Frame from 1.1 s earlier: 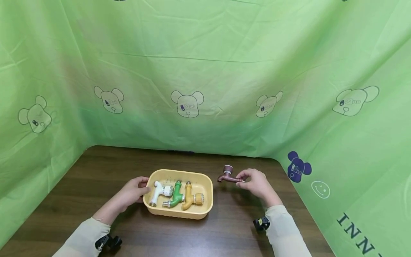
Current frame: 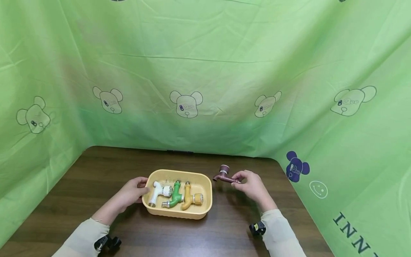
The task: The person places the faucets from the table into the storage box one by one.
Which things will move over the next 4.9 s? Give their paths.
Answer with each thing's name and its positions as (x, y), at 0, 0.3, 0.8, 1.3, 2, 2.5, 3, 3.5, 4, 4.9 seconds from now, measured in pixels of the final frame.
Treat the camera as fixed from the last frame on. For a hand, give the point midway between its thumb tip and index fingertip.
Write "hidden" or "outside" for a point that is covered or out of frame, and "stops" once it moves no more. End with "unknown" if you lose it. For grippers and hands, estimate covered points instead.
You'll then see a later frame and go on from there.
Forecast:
purple faucet: (223, 176) (222, 176) (220, 175) (216, 174) (211, 173) (207, 173) (203, 173) (198, 173) (195, 174) (189, 174)
right hand: (243, 182) (242, 182) (239, 182) (236, 181) (230, 180) (227, 179) (223, 179) (219, 179) (215, 180) (209, 180)

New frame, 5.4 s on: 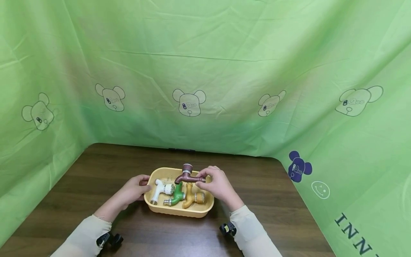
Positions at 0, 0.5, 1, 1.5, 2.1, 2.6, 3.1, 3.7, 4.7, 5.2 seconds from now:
purple faucet: (187, 176) (184, 178) (181, 179) (180, 180) (179, 182) (178, 183) (177, 185) stops
right hand: (208, 181) (205, 182) (202, 183) (201, 185) (200, 186) (199, 187) (198, 188) stops

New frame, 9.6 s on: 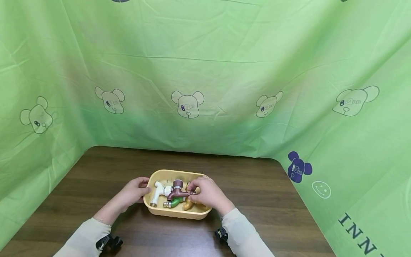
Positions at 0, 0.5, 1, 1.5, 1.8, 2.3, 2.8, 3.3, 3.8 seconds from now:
right hand: (200, 195) (200, 193) (201, 191) (203, 191) (204, 191) (207, 190) (210, 189) (214, 188) unknown

